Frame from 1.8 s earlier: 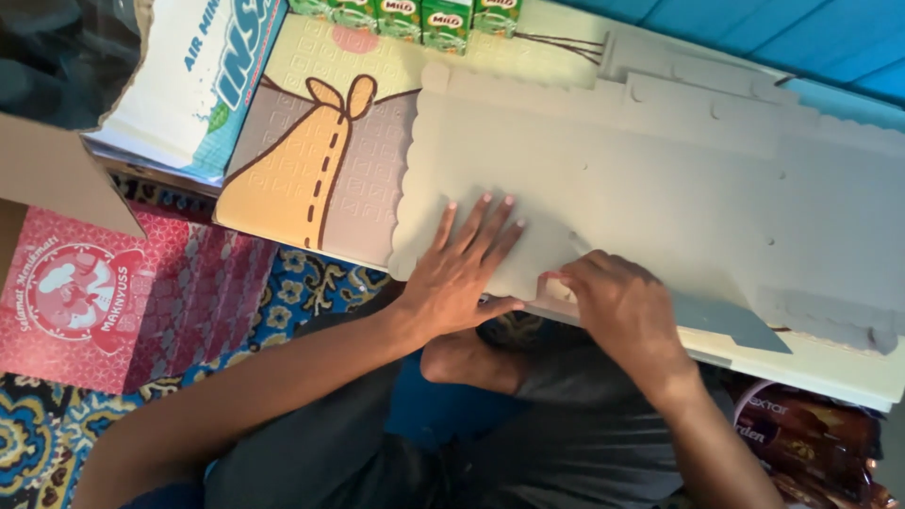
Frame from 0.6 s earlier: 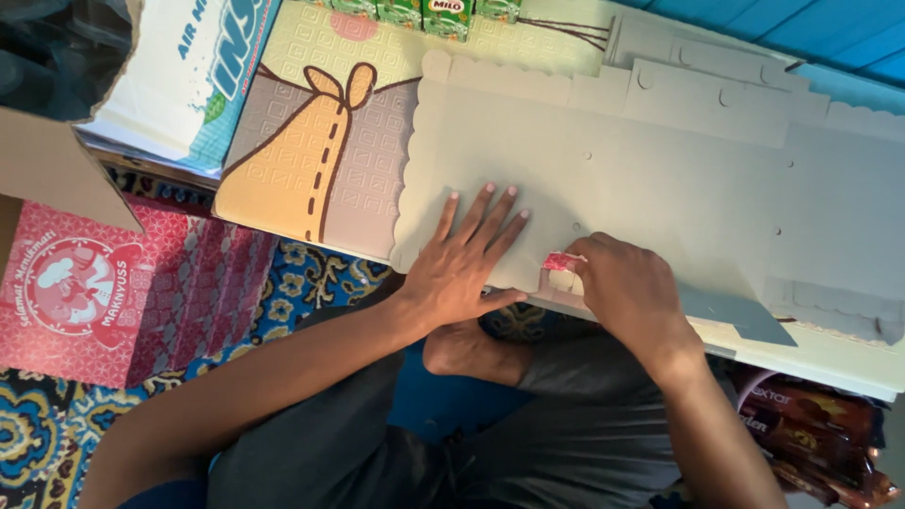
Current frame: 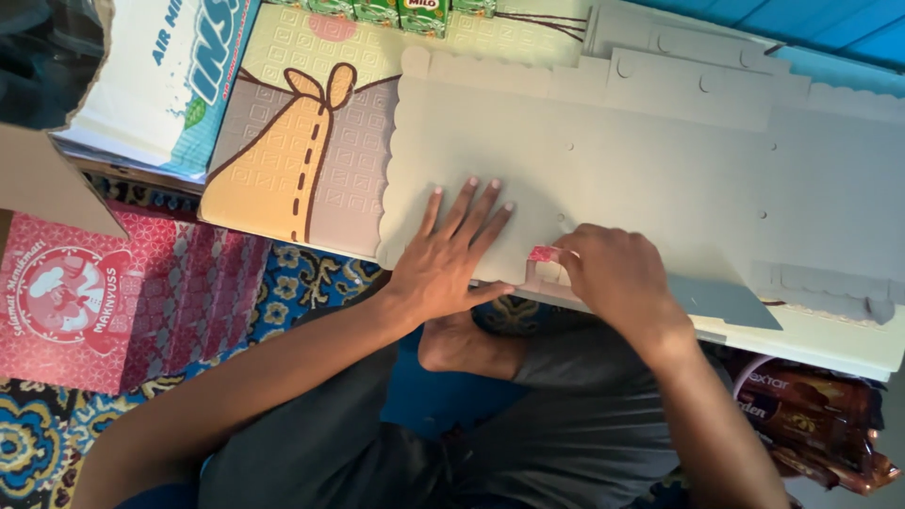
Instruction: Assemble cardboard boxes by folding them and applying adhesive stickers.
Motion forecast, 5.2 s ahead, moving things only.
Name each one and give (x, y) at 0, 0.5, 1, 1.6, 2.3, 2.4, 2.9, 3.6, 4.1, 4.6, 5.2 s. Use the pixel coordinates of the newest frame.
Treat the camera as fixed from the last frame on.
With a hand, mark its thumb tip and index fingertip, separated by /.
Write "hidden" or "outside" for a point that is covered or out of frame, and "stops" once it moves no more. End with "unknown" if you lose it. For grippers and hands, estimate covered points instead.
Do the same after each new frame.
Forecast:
dark blue smartphone: hidden hidden hidden hidden (251, 441) (251, 441) (286, 390) (252, 445) (429, 507) (438, 493) (433, 488)
left hand: (516, 291)/(512, 207) (518, 290)/(513, 207) (516, 289)/(514, 207) (512, 302)/(505, 211) (175, 429)/(163, 413) (191, 455)/(175, 443) (313, 407)/(258, 389) outside/(258, 385) outside/(453, 485) outside/(452, 448) outside/(453, 443)
right hand: (557, 258)/(561, 253) (559, 263)/(557, 254) (602, 327)/(613, 262) (566, 348)/(601, 258) (288, 380)/(283, 398) (287, 381)/(290, 403) (279, 401)/(288, 415) (316, 456)/(290, 356) outside outside/(419, 504) outside/(413, 495)

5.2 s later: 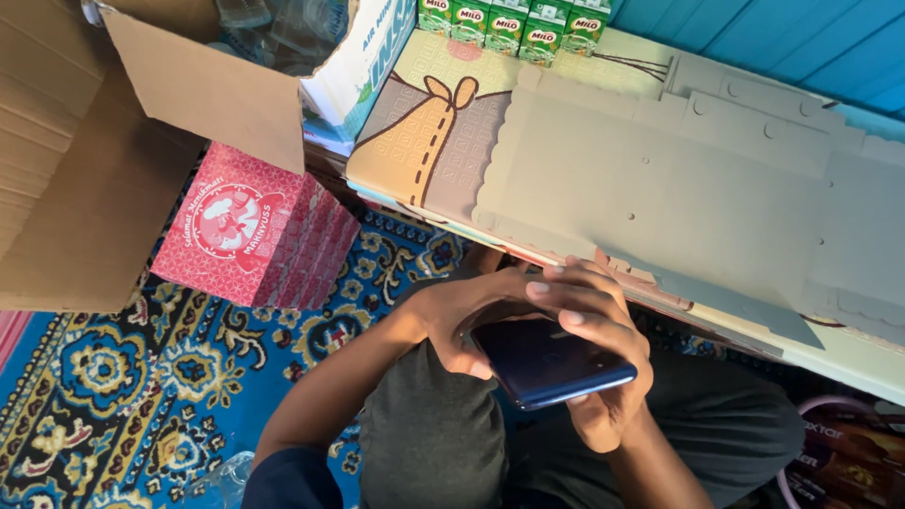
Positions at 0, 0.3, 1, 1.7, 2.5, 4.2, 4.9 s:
dark blue smartphone: (552, 361) (552, 362) (546, 357) (535, 348) (416, 268) (284, 408) (284, 408)
left hand: (490, 370)/(572, 325) (493, 370)/(573, 330) (489, 368)/(564, 319) (483, 376)/(595, 316) (420, 312)/(429, 227) outside outside
right hand: (578, 389)/(564, 321) (580, 395)/(564, 328) (566, 385)/(559, 313) (551, 378)/(564, 284) (704, 345)/(818, 275) outside outside

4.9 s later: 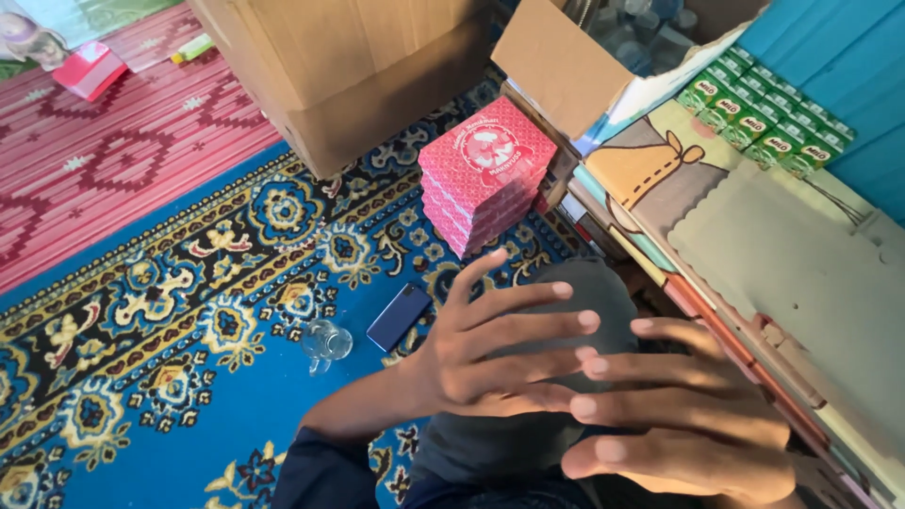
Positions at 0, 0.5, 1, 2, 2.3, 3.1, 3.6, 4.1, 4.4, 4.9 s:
left hand: (573, 400)/(584, 357) (536, 409)/(541, 383) (508, 362)/(511, 345) (475, 316)/(474, 317) (457, 294)/(454, 298) (474, 222)/(474, 225) outside outside outside outside
right hand: (556, 457)/(594, 437) (535, 443)/(532, 431) (543, 375)/(520, 351) (648, 278)/(651, 271) (614, 281)/(609, 277) (686, 263)/(672, 247) (692, 252)/(680, 238) (696, 246)/(685, 241) (695, 244)/(685, 239) (686, 235)/(677, 231)

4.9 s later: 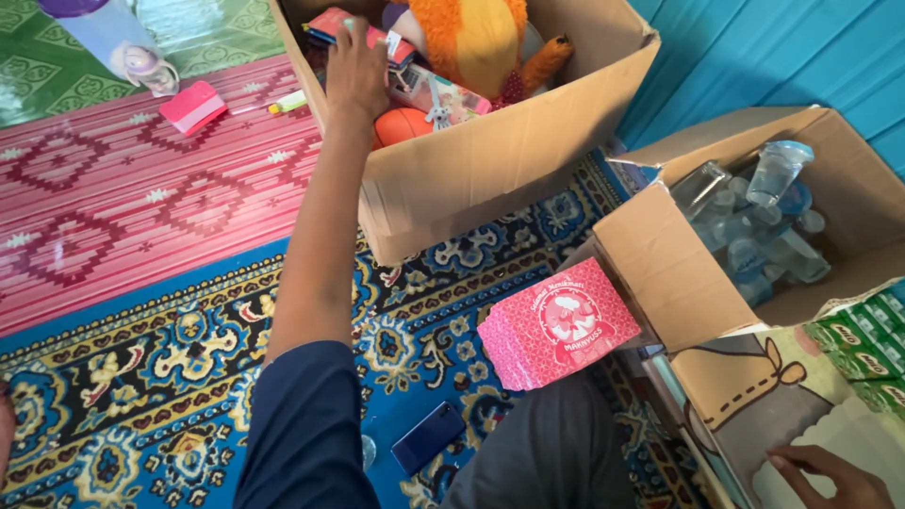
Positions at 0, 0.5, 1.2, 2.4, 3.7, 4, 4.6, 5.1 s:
small yellow plush toy: hidden hidden (321, 36) hidden hidden (342, 18) hidden hidden
left hand: (380, 85)/(375, 47) (364, 79)/(357, 58) (312, 64)/(272, 23) (373, 103)/(355, 76) (359, 57)/(355, 27) (375, 67)/(360, 58) (697, 339)/(710, 332) outside
right hand: (776, 464)/(764, 451) (776, 466)/(766, 451) (778, 472)/(765, 459) (770, 472)/(760, 458) (775, 459)/(766, 447) (821, 492)/(818, 477) outside outside

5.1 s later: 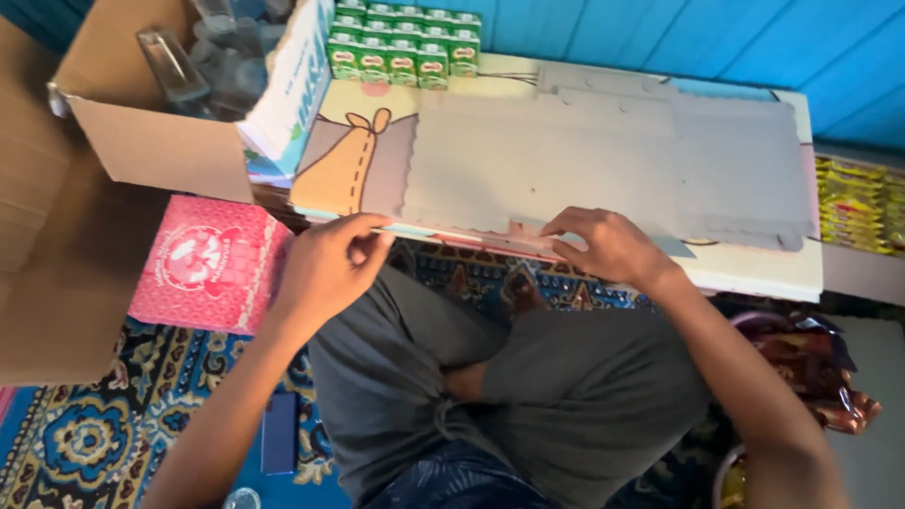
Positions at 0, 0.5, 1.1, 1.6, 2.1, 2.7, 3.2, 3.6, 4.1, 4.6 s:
flat grey die-cut cardboard box blank: (605, 170) (605, 170) (605, 170) (605, 170) (605, 170) (591, 154) stops
left hand: (383, 239)/(388, 226) (520, 218)/(526, 208) (564, 243)/(576, 225) (498, 216)/(511, 199) (427, 161)/(434, 156) (431, 211)/(431, 186) (434, 197)/(430, 194) (434, 196)/(431, 190) (434, 191)/(429, 191) (433, 188)/(427, 192)
right hand: (552, 243)/(545, 235) (608, 264)/(602, 254) (640, 269)/(630, 252) (576, 241)/(567, 218) (492, 206)/(491, 189) (494, 229)/(499, 205) (496, 220)/(498, 206) (499, 205)/(500, 203) (506, 205)/(506, 204) (500, 212)/(515, 196)

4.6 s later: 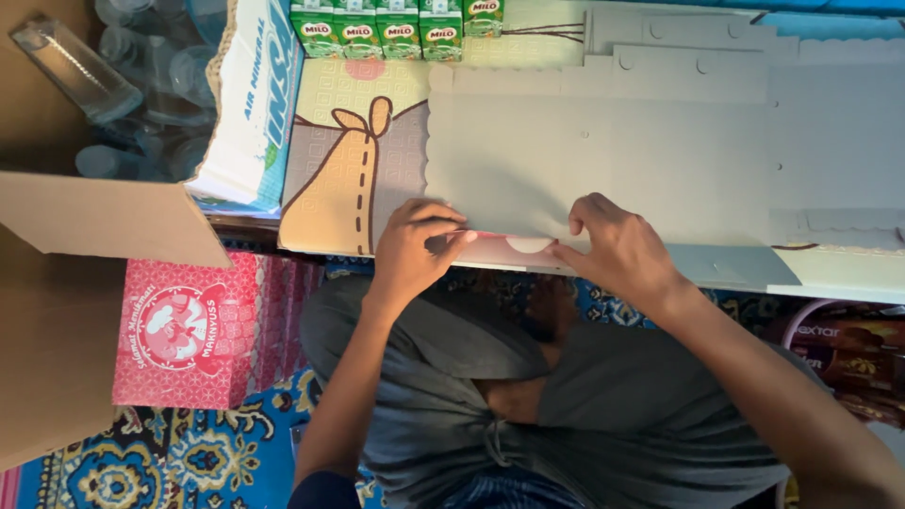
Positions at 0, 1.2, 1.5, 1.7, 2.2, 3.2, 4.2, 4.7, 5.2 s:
flat grey die-cut cardboard box blank: (673, 164) (656, 163) (653, 162) (652, 162) (652, 162) (657, 164) (661, 168) (655, 174) (636, 186)
left hand: (472, 233)/(464, 234) (440, 240)/(439, 206) (440, 241)/(439, 206) (440, 241)/(439, 206) (439, 240)/(439, 206) (441, 241)/(439, 206) (442, 242)/(440, 207) (437, 247)/(435, 212) (421, 296)/(415, 262)
right hand: (557, 250)/(577, 231) (481, 242)/(482, 232) (478, 236)/(479, 225) (464, 238)/(465, 229) (459, 230)/(463, 224) (504, 241)/(505, 230) (535, 250)/(534, 238) (523, 261)/(521, 231) outside/(245, 500)

